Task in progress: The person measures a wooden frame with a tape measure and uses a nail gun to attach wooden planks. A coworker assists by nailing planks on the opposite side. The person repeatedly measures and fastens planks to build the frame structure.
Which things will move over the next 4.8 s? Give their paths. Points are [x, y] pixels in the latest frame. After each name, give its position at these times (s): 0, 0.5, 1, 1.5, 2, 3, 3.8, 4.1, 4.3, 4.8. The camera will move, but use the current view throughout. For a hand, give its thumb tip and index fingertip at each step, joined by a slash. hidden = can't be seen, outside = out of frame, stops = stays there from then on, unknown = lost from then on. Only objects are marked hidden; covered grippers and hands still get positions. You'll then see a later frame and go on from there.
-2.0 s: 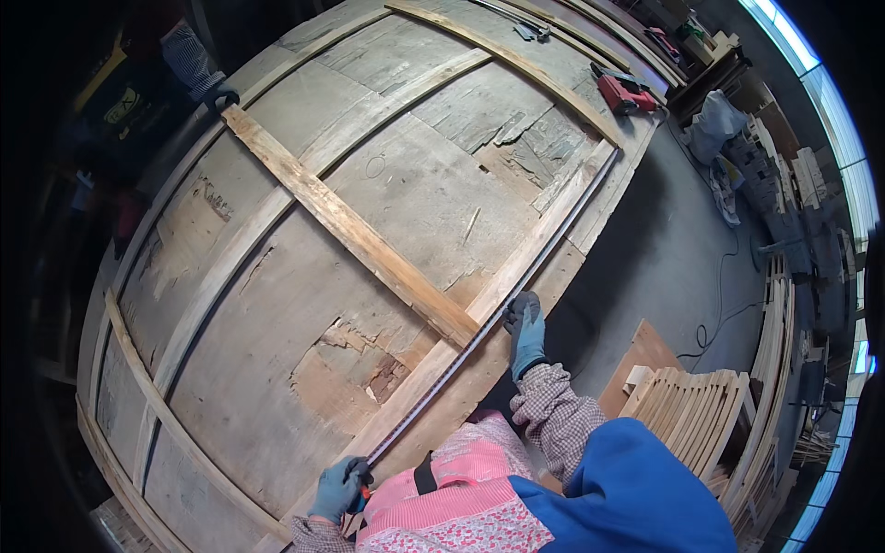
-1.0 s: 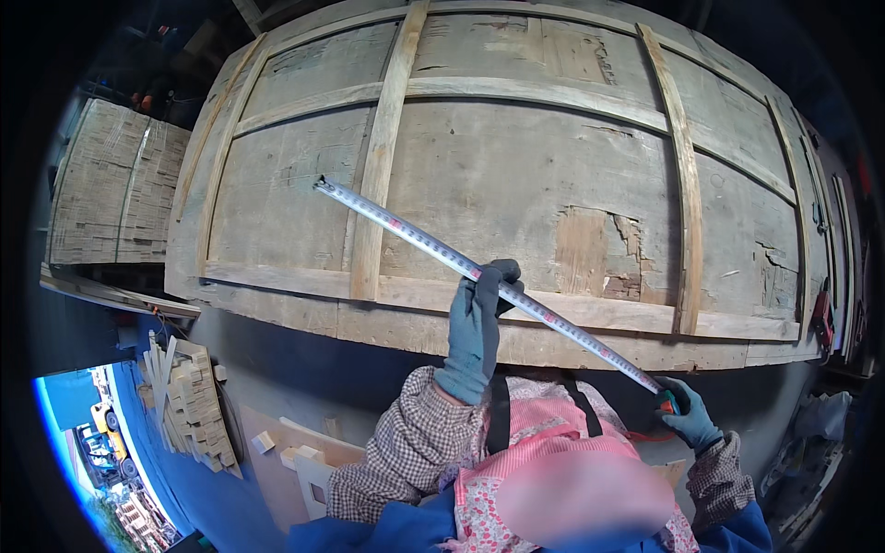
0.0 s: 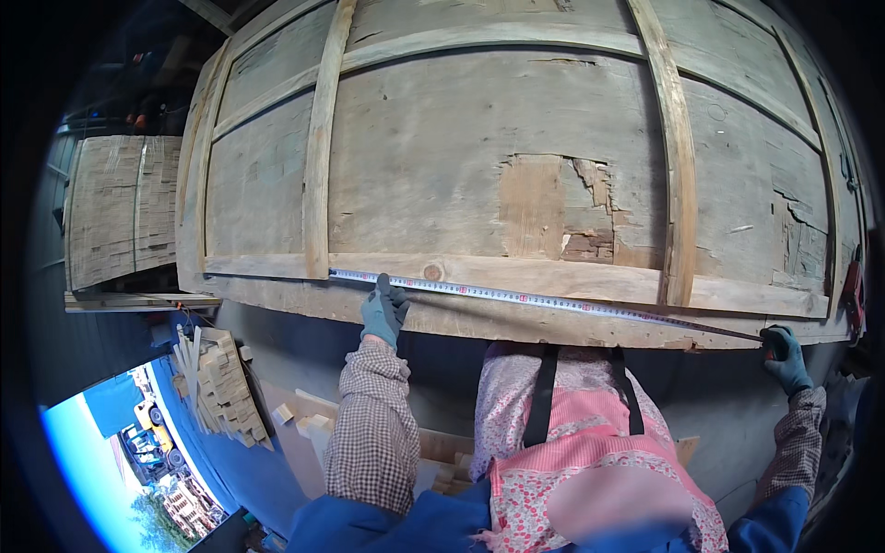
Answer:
teal tape measure with orange strap: [770, 344] [766, 321] [755, 317] [747, 315] [734, 320] [737, 312] [739, 349] [721, 404] [731, 444] [640, 484]
left hand: [382, 274]/[390, 287] [377, 273]/[385, 290] [378, 270]/[385, 287] [378, 271]/[383, 288] [375, 270]/[381, 285] [376, 269]/[384, 283] [385, 293]/[400, 303] [410, 334]/[426, 330] [418, 332]/[440, 326] [638, 399]/[641, 376]
right hand: [770, 364]/[767, 334] [754, 343]/[756, 311] [744, 338]/[744, 307] [737, 335]/[736, 305] unknown

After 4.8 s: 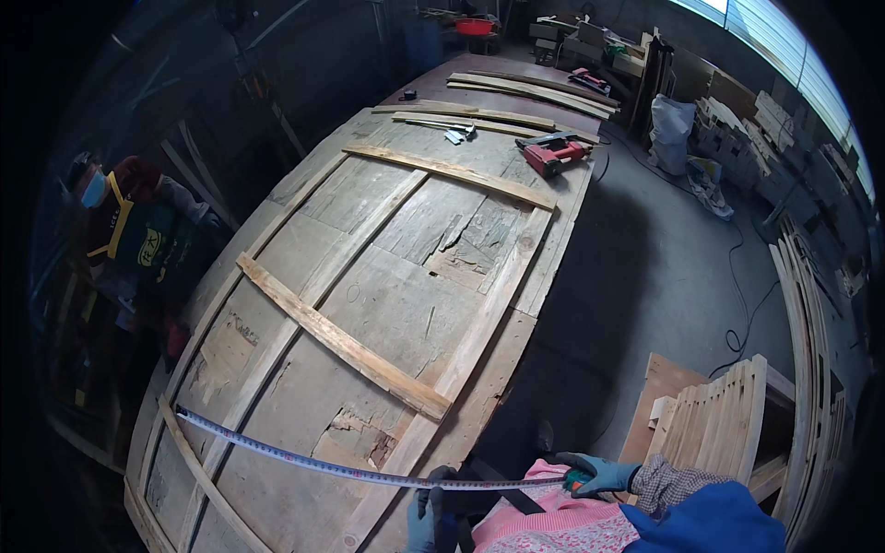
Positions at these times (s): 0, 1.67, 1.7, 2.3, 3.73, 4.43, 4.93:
teal tape measure with orange strap: [577, 480] [555, 346] [558, 354] [572, 492] outside outside outside
red pneumatic nail gun: [553, 153] [544, 170] [543, 168] [533, 187] [279, 489] stops
left hand: [442, 487]/[446, 472] [543, 365]/[539, 346] [546, 372]/[541, 353] [569, 517]/[557, 503] outside outside outside
right hand: [570, 492]/[559, 455] [554, 176]/[541, 157] [553, 176]/[540, 156] [542, 211]/[536, 216] outside outside/[363, 537] outside/[372, 540]

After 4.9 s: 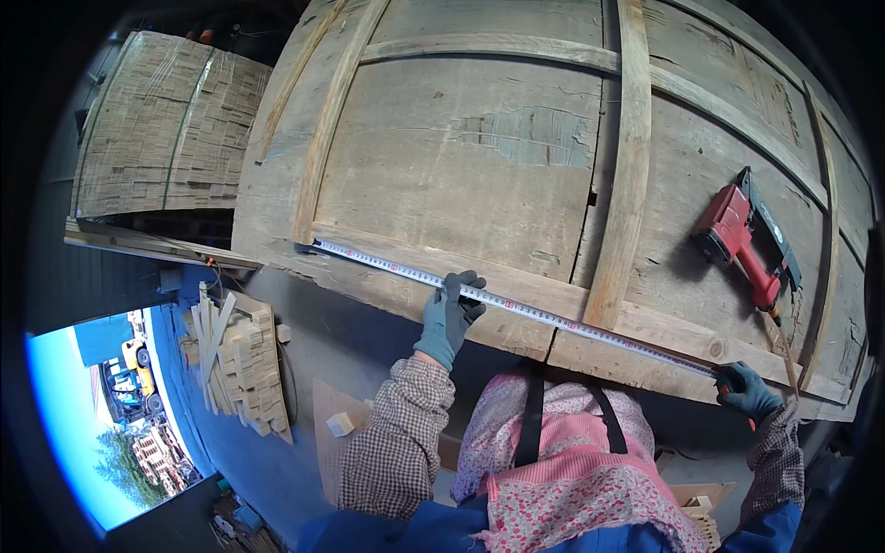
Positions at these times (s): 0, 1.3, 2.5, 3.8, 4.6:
teal tape measure with orange strap: [726, 382] [673, 336] [671, 338] hidden [671, 340]
wooden cross plank: [633, 138] [633, 138] [615, 219] [619, 225] [622, 228]
left hand: [447, 271]/[464, 273] [593, 249]/[576, 251] [594, 263]/[577, 267] [600, 268]/[583, 269] [603, 265]/[583, 259]
right hand: [723, 401]/[720, 374] [668, 352]/[666, 327] [665, 353]/[664, 330] unknown

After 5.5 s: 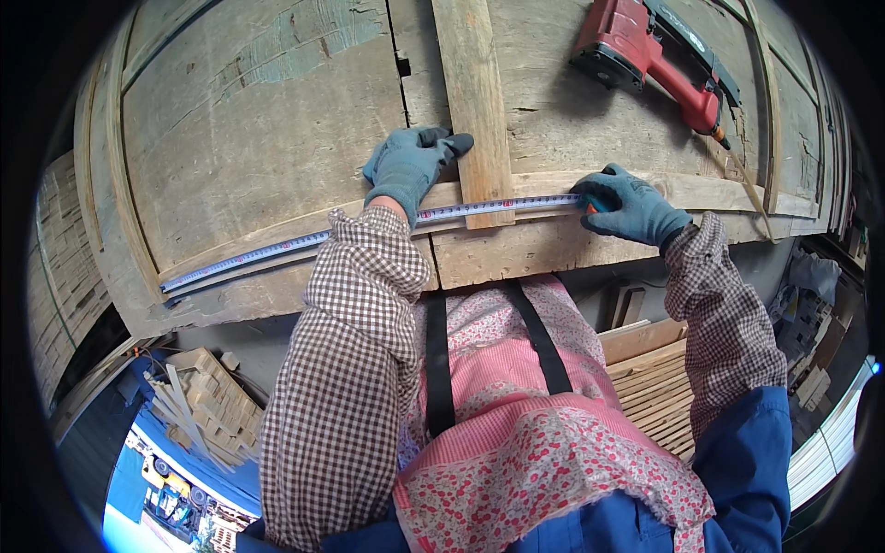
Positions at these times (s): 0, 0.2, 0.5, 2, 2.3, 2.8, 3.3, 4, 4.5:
teal tape measure with orange strap: [593, 200] [592, 201] [591, 202] [592, 202] [607, 233] [508, 323] [379, 412] [293, 334] [304, 299]
wooden cross plank: [473, 83] [473, 86] [472, 85] outside stops
left hand: [466, 143]/[436, 140] [464, 142]/[437, 141] [462, 140]/[437, 140] [383, 163]/[368, 142] [401, 326]/[407, 315] [555, 278]/[554, 262] [402, 357]/[404, 363] [301, 301]/[302, 302] [300, 273]/[308, 275]
right hand: [589, 223]/[580, 192] [589, 224]/[580, 191] [590, 223]/[579, 191] [586, 223]/[575, 190] [605, 259]/[590, 226] [499, 353]/[510, 281] [713, 257]/[689, 227] [617, 206]/[598, 209] [635, 197]/[619, 201]

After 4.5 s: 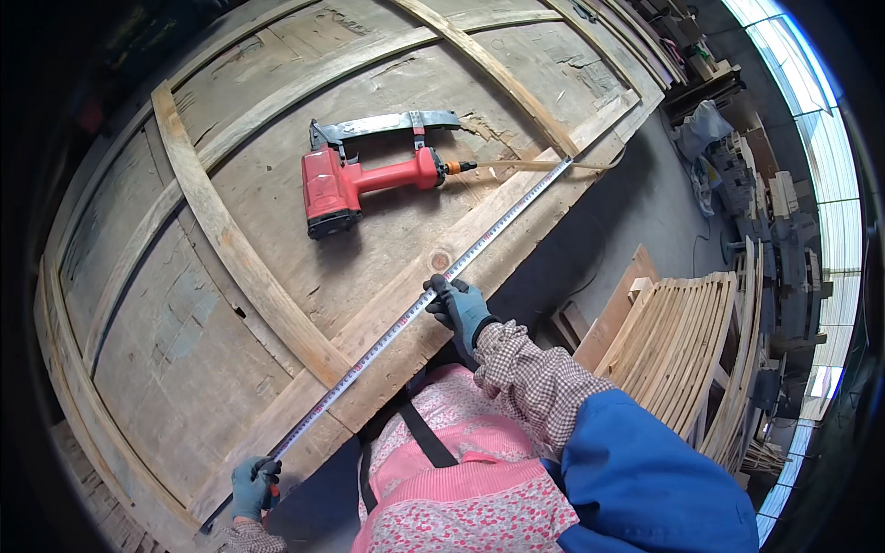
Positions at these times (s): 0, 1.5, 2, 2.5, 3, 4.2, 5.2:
teal tape measure with orange strap: [267, 478] [262, 455] [265, 445] [268, 445] [269, 443] [398, 394] [423, 300]
left hand: [268, 468]/[275, 467] [264, 443]/[271, 446] [270, 436]/[275, 440] [271, 435]/[277, 435] [272, 434]/[277, 433] [275, 446]/[285, 422] [264, 436]/[277, 424]
right hand: [433, 276]/[429, 288] [441, 244]/[436, 260] [450, 244]/[445, 256] [451, 242]/[446, 255] [451, 241]/[445, 256] [397, 404]/[374, 388] [420, 297]/[419, 298]

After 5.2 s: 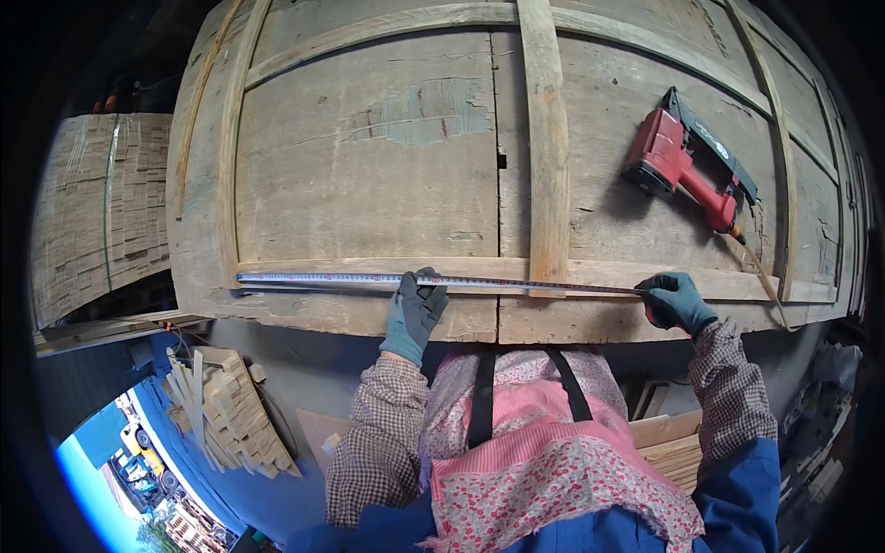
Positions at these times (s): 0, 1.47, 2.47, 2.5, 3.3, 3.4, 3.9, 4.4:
teal tape measure with orange strap: [657, 301] [638, 294] [642, 292] [643, 292] [622, 380] [599, 417] [519, 357] [471, 323]
left hand: [407, 273]/[427, 273] [518, 259]/[510, 251] [491, 304]/[494, 255] [491, 306]/[493, 257] [510, 382]/[508, 339] [544, 395]/[540, 352] [481, 324]/[503, 287] [473, 289]/[465, 277]
right hand: [645, 293]/[640, 291] [630, 281]/[627, 284] [629, 268]/[625, 271] [629, 268]/[626, 270] [608, 356]/[603, 351] [587, 389]/[579, 369] [649, 272]/[697, 218] [680, 180]/[691, 137]

